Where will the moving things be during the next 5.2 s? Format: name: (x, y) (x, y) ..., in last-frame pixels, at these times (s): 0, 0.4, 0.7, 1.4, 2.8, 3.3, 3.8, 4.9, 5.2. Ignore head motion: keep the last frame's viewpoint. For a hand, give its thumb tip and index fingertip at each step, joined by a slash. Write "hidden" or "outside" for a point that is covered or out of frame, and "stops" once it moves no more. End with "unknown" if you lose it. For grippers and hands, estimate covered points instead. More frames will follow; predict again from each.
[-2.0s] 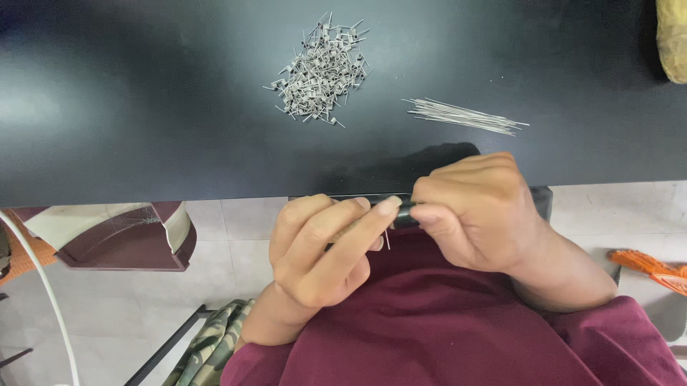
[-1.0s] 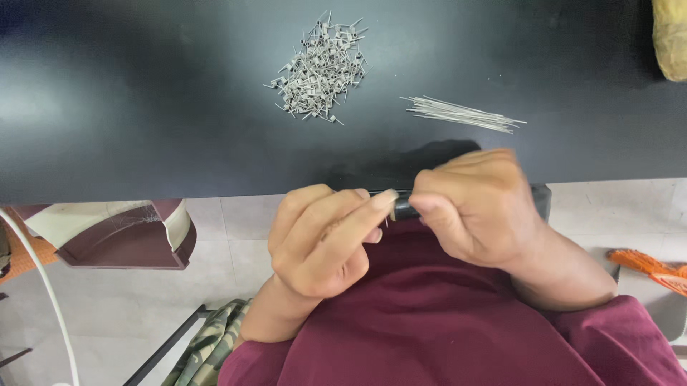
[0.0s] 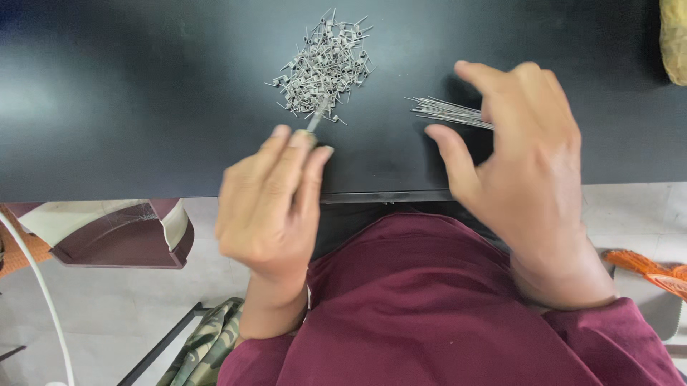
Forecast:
wooden-handled winding mandrel: (303, 142) (306, 191) (358, 236) (360, 241) (366, 223) (359, 239) (361, 276) (370, 266) (366, 257)
black cylindrical winding tool: hidden hidden hidden hidden (407, 217) (401, 233) (403, 263) (412, 254) (408, 252)
thin metal wire: hidden hidden (389, 244) (379, 251) (384, 210) (374, 217) (375, 253) (389, 259) hidden
left hand: (324, 144)/(301, 138) (307, 200)/(321, 166) (354, 243)/(387, 208) (363, 255)/(381, 217) (370, 224)/(370, 228) (358, 238)/(363, 240) (357, 275)/(352, 283) (363, 258)/(360, 281) (356, 269)/(365, 265)
right hand: (432, 120)/(460, 72) (442, 98)/(457, 115) (406, 222)/(402, 239) (409, 237)/(387, 234) (420, 233)/(419, 210) (415, 258)/(417, 224) (418, 295)/(416, 246) (421, 279)/(424, 245) (411, 269)/(381, 222)

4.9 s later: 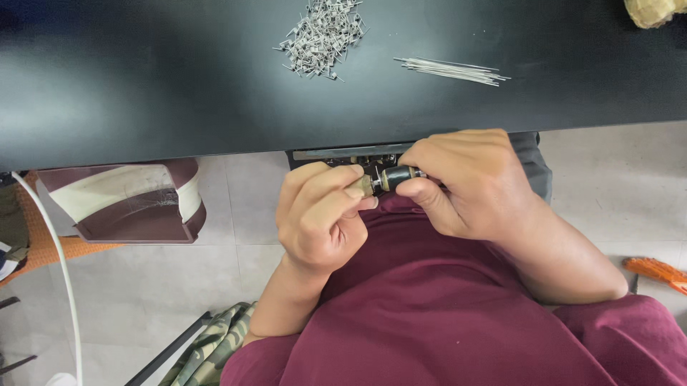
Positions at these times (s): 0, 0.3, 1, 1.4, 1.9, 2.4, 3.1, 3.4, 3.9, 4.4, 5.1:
wooden-handled winding mandrel: (360, 187) (357, 182) (296, 123) (331, 156) (360, 189) (360, 192) (357, 180) (360, 179) (355, 181) (357, 177) (357, 168)
black cylindrical winding tool: (399, 177) (395, 172) hidden hidden hidden hidden (391, 175) (394, 172) (403, 170) (405, 169) (396, 161)
thin metal wire: hidden hidden hidden hidden (379, 200) (378, 191) (381, 154) (386, 209) (386, 195) (388, 185) (379, 175)
left hand: (354, 182)/(350, 197) (348, 193)/(356, 192) (294, 118)/(300, 96) (330, 158)/(348, 128) (355, 195)/(380, 163) (357, 197)/(381, 179) (362, 176)/(381, 163) (364, 182)/(377, 157) (364, 171)/(383, 161) (365, 165)/(388, 159) (360, 164)/(380, 151)
right hand: (405, 188)/(413, 178) (397, 183)/(371, 150) (436, 56)/(446, 74) (445, 64)/(438, 86) (401, 177)/(383, 189) (406, 172)/(389, 179) (400, 204)/(394, 170) (411, 184)/(403, 177) (413, 166)/(430, 178) (418, 158)/(437, 184) (416, 155)/(408, 161)

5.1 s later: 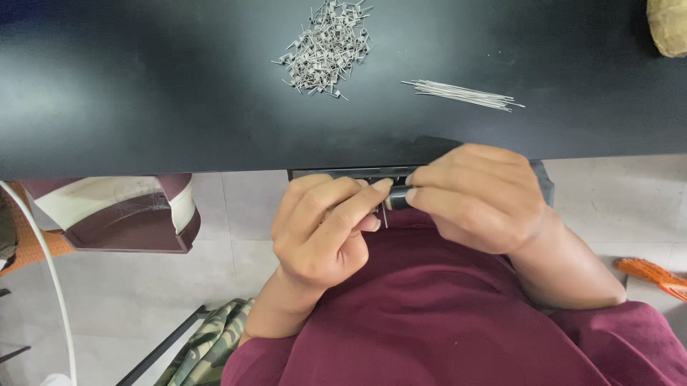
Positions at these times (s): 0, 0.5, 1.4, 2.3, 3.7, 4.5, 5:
wooden-handled winding mandrel: (361, 204) (364, 198) (293, 130) (363, 216) (365, 207) (366, 198) (365, 196)
thin metal wire: (384, 212) (385, 198) hidden hidden hidden hidden hidden
thin metal wire: hidden hidden hidden (382, 229) (392, 230) (382, 195) (381, 176)
left hand: (364, 201)/(385, 186) (360, 189)/(377, 186) (298, 122)/(289, 111) (360, 225)/(386, 189) (362, 211)/(364, 204) (367, 195)/(372, 198) (360, 194)/(363, 200)
right hand: (424, 194)/(414, 197) (397, 194)/(394, 174) (446, 84)/(454, 98) (404, 201)/(391, 218) (398, 213)/(412, 204) (418, 197)/(430, 192) (422, 199)/(422, 186)

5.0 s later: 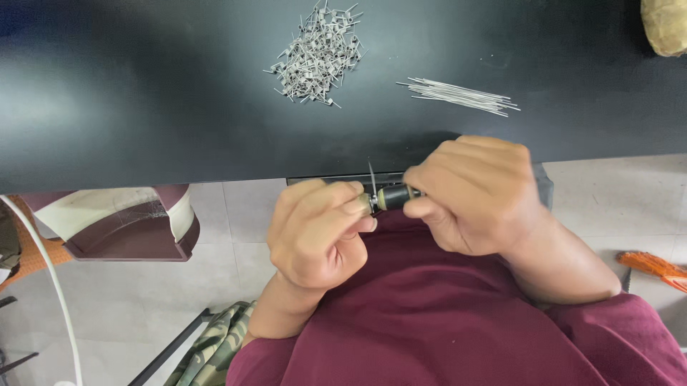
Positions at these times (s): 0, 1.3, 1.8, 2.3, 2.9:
wooden-handled winding mandrel: (359, 204) (346, 175) (286, 141) (330, 181) (353, 214)
black cylindrical winding tool: (397, 196) (407, 153) hidden hidden hidden
thin metal wire: (374, 183) (371, 164) hidden hidden hidden
thin metal wire: hidden hidden hidden (430, 100) (391, 184)
left hand: (353, 201)/(356, 208) (355, 183)/(336, 158) (294, 135)/(281, 121) (332, 185)/(343, 163) (349, 223)/(373, 192)
right hand: (414, 208)/(416, 192) (407, 157)/(381, 130) (439, 86)/(450, 105) (441, 81)/(452, 103) (415, 150)/(404, 180)

